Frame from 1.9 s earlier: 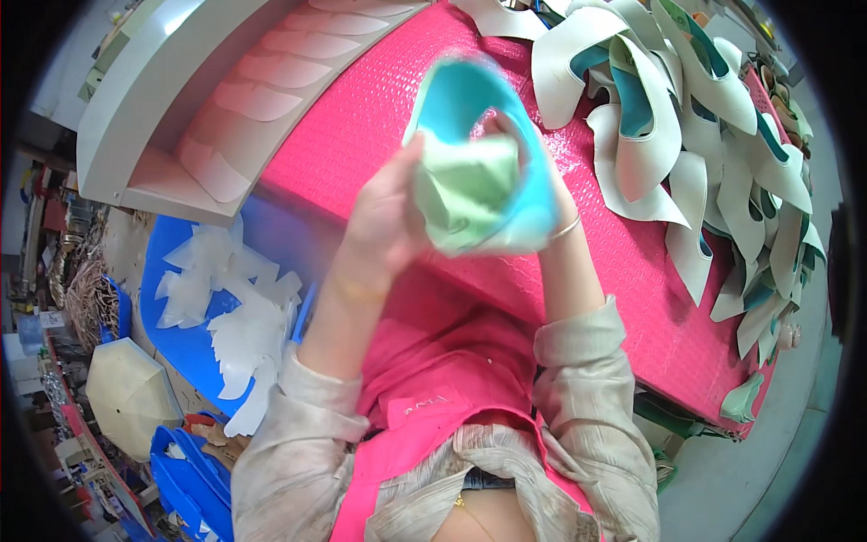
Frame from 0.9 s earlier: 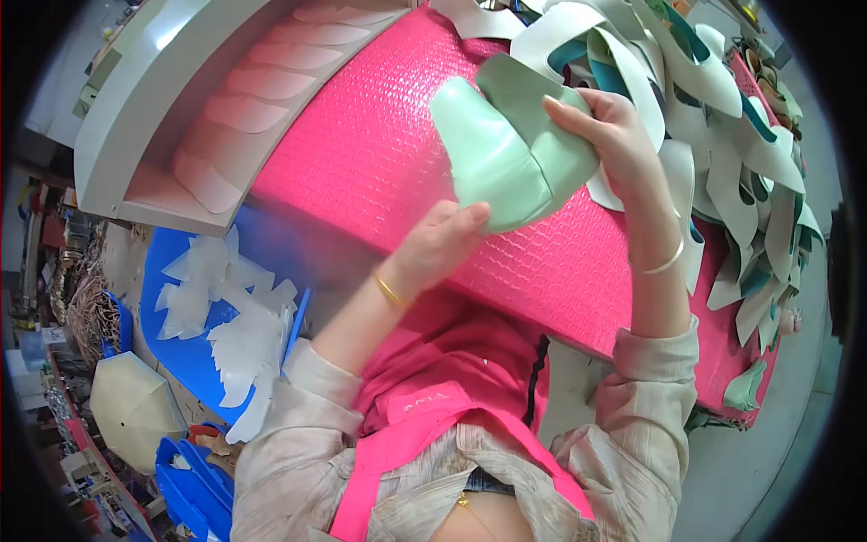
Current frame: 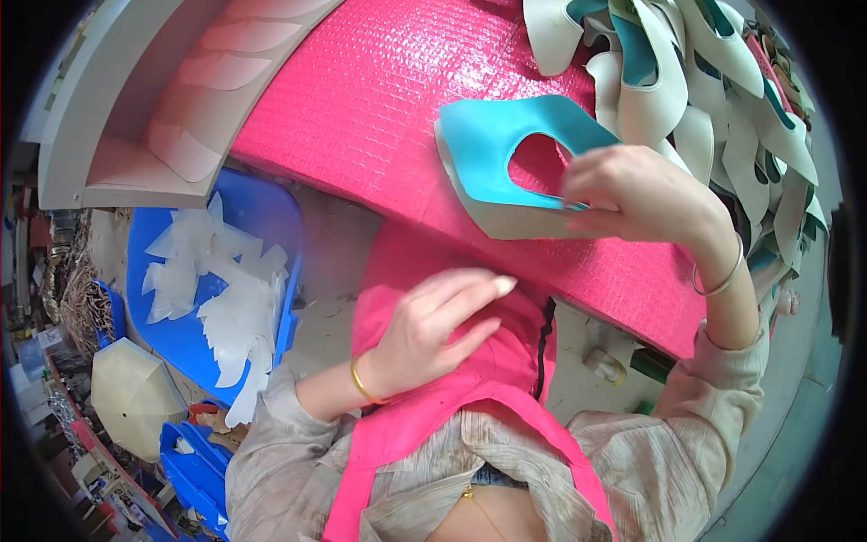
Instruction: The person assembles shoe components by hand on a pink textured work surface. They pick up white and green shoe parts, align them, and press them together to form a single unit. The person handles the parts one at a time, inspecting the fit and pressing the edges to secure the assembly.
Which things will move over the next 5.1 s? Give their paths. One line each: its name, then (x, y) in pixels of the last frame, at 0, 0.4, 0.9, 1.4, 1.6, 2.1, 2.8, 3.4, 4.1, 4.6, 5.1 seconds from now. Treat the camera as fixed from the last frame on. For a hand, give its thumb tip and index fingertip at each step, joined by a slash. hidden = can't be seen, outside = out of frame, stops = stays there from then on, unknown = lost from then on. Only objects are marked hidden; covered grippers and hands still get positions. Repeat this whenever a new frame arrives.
mint green shoe upper with teal and white lining: (504, 165) (522, 162) (613, 94) (503, 143) (504, 142) (492, 140) (501, 148) (509, 139) (619, 157) (588, 156) (611, 164)
left hand: (489, 324)/(508, 283) (520, 211)/(534, 191) (567, 135)/(564, 131) (515, 205)/(515, 200) (527, 188)/(510, 180) (540, 224)/(557, 202) (555, 232)/(566, 205) (581, 230)/(588, 200) (563, 234)/(560, 229) (571, 229)/(581, 211) (576, 231)/(584, 218)
right hand: (576, 220)/(580, 201) (598, 232)/(589, 213) (627, 147)/(617, 134) (567, 197)/(560, 189) (557, 191)/(559, 177) (549, 186)/(555, 170) (571, 182)/(567, 170) (595, 185)/(582, 168) (615, 208)/(609, 197) (598, 196)/(592, 169) (611, 201)/(611, 176)

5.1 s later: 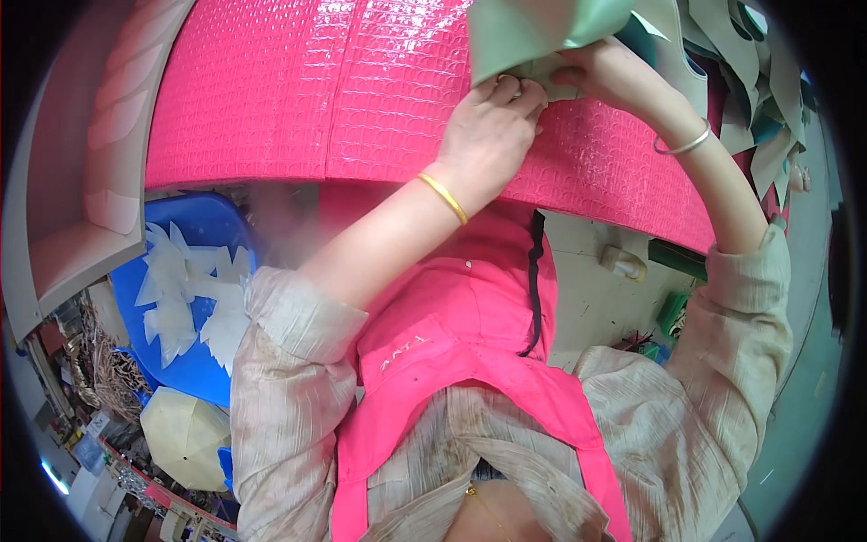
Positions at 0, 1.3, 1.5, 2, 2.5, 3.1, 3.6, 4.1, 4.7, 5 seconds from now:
mint green shoe upper with teal and white lining: (542, 34) (464, 58) (460, 56) (463, 63) (483, 54) (511, 50) (517, 57) (534, 53) (513, 43) (501, 55)
left hand: (524, 124)/(529, 106) (450, 177)/(458, 151) (457, 178)/(466, 144) (472, 174)/(481, 137) (509, 171)/(514, 130) (535, 162)/(533, 121) (550, 151)/(548, 118) (571, 151)/(556, 108) (434, 142)/(429, 127) (460, 170)/(467, 144)
right hand: (558, 77)/(549, 48) (491, 108)/(465, 83) (485, 107)/(462, 82) (510, 108)/(481, 80) (521, 103)/(494, 80) (546, 94)/(535, 76) (551, 83)/(530, 60) (555, 79)/(539, 58) (478, 161)/(462, 101) (549, 150)/(529, 129)

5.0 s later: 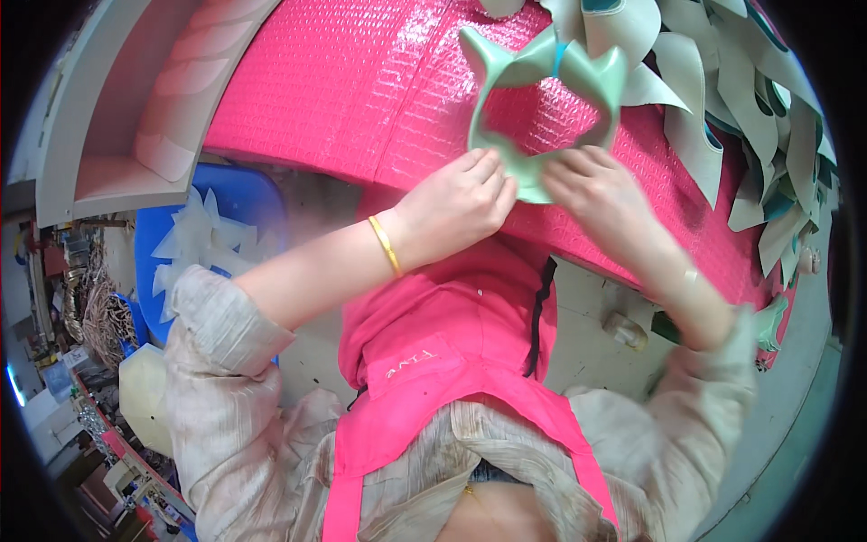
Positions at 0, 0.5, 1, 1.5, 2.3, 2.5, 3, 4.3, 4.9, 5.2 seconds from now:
mint green shoe upper with teal and white lining: (542, 108) (553, 138) (565, 134) (492, 112) (512, 118) (517, 129) (550, 143) (521, 100) (509, 157) (513, 150)
left hand: (489, 201)/(499, 179) (518, 228)/(539, 196) (546, 236)/(562, 195) (509, 200)/(527, 190) (489, 55)/(474, 70) (497, 59)/(475, 69) (540, 71)/(524, 59) (476, 115)/(481, 100) (457, 124)/(456, 119) (499, 182)/(485, 151)
right hand: (568, 198)/(554, 177) (603, 224)/(596, 206) (605, 216)/(600, 195) (554, 102)/(561, 44) (561, 147)/(558, 136) (557, 141)/(555, 125) (598, 148)/(598, 145) (591, 67)/(587, 19) (554, 157)/(558, 129) (509, 113)/(505, 93)

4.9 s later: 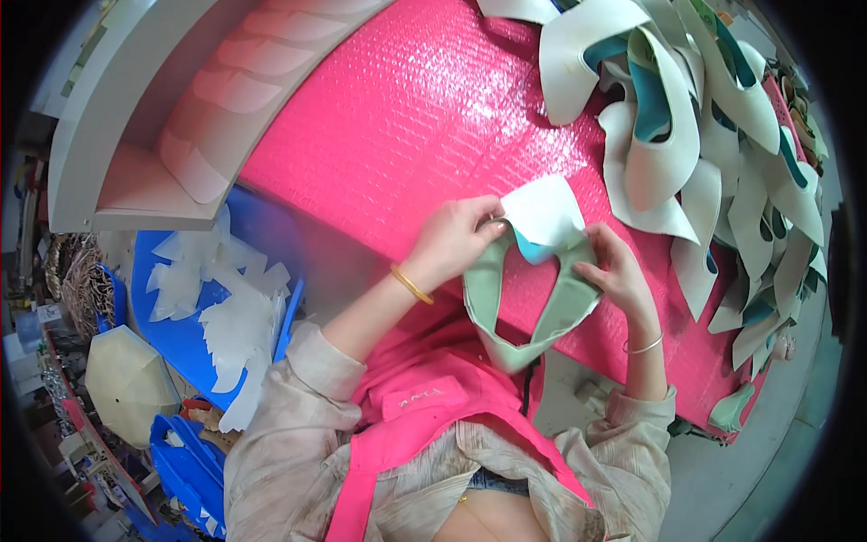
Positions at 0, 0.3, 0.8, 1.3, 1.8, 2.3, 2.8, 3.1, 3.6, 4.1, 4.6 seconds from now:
mint green shoe upper with teal and white lining: (535, 264) (541, 262) (547, 282) (543, 301) (547, 298) (549, 289) (554, 291) (556, 298) (567, 312) (568, 311) (578, 298)
left hand: (497, 226)/(496, 219) (534, 306)/(529, 279) (508, 336)/(501, 333) (500, 322)/(511, 286) (513, 307)/(523, 275) (526, 288)/(536, 260) (527, 300)/(540, 263) (571, 412)/(568, 403) (535, 315)/(556, 284) (546, 314)/(558, 289) (568, 300)/(583, 277)
right hand: (573, 269)/(581, 244) (546, 228)/(546, 206) (580, 225)/(563, 199) (523, 266)/(519, 243) (530, 244)/(534, 223) (547, 240)/(551, 219) (588, 292)/(579, 260) (568, 268)/(565, 238) (569, 262)/(568, 240) (571, 260)/(569, 240) (586, 245)/(592, 231)

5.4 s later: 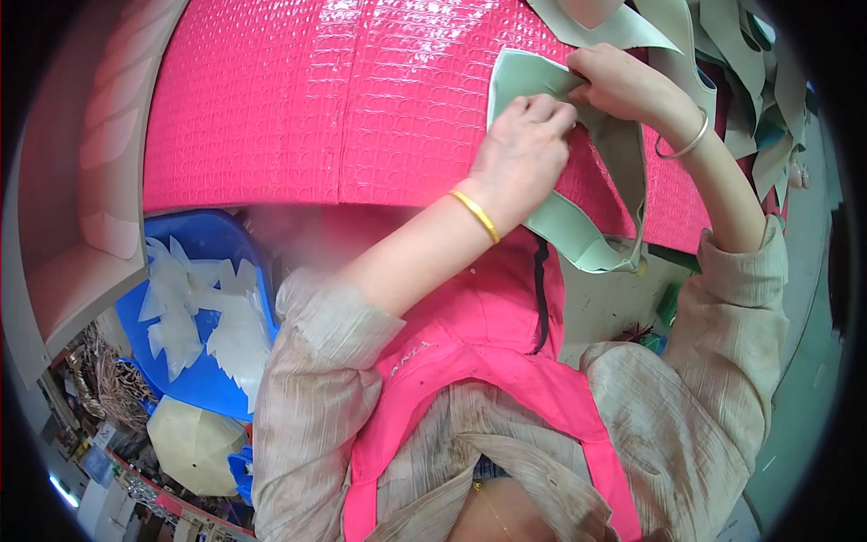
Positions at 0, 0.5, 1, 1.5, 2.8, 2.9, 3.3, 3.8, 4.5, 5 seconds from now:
mint green shoe upper with teal and white lining: (569, 149) (574, 147) (566, 166) (562, 154) (578, 148) (581, 150) (577, 170) (567, 168) (560, 160) (528, 130)
left hand: (558, 152)/(558, 129) (562, 154)/(561, 146) (632, 127)/(633, 108) (562, 173)/(564, 145) (581, 170)/(595, 139) (587, 173)/(602, 144) (584, 173)/(595, 155) (572, 181)/(600, 160) (542, 42)/(539, 16) (429, 179)/(438, 145)
right hand: (579, 101)/(575, 73) (607, 118)/(606, 100) (618, 165)/(616, 156) (584, 134)/(593, 117) (609, 134)/(607, 95) (622, 128)/(623, 82) (623, 215)/(623, 165) (613, 253)/(594, 214) (588, 131)/(583, 89) (599, 157)/(594, 119)

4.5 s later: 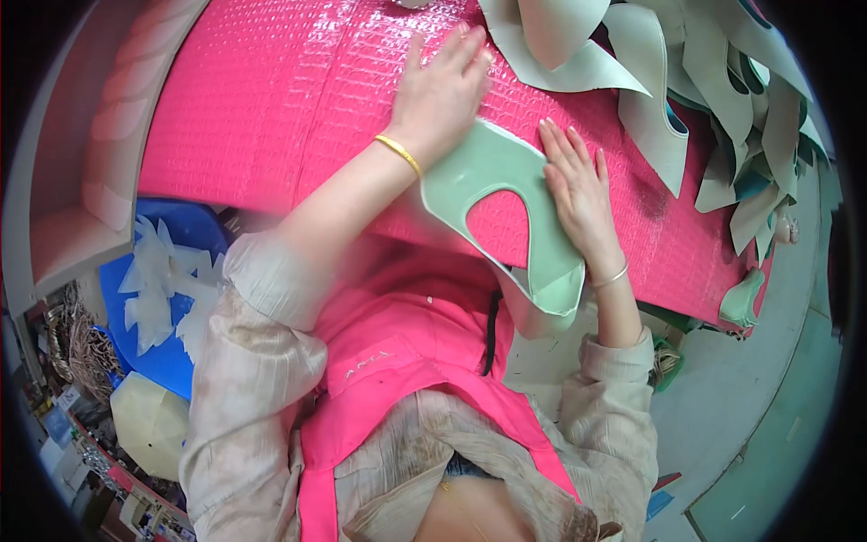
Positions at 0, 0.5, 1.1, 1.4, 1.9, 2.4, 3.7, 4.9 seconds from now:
mint green shoe upper with teal and white lining: (504, 196) (464, 165) (467, 152) (455, 141) (397, 72) (357, 96) (496, 157) (440, 199)
left hand: (493, 81)/(496, 55) (369, 203)/(381, 173) (365, 204)/(388, 186) (428, 206)/(444, 182) (328, 115)/(361, 90) (312, 47)/(328, 45) (436, 280)/(430, 263) (388, 81)/(421, 101)
right hand: (542, 171)/(541, 129) (539, 196)/(532, 157) (451, 272)/(428, 226) (526, 137)/(513, 100) (414, 148)/(431, 116) (341, 152)/(366, 164) (579, 68)/(560, 60) (519, 235)/(497, 201)

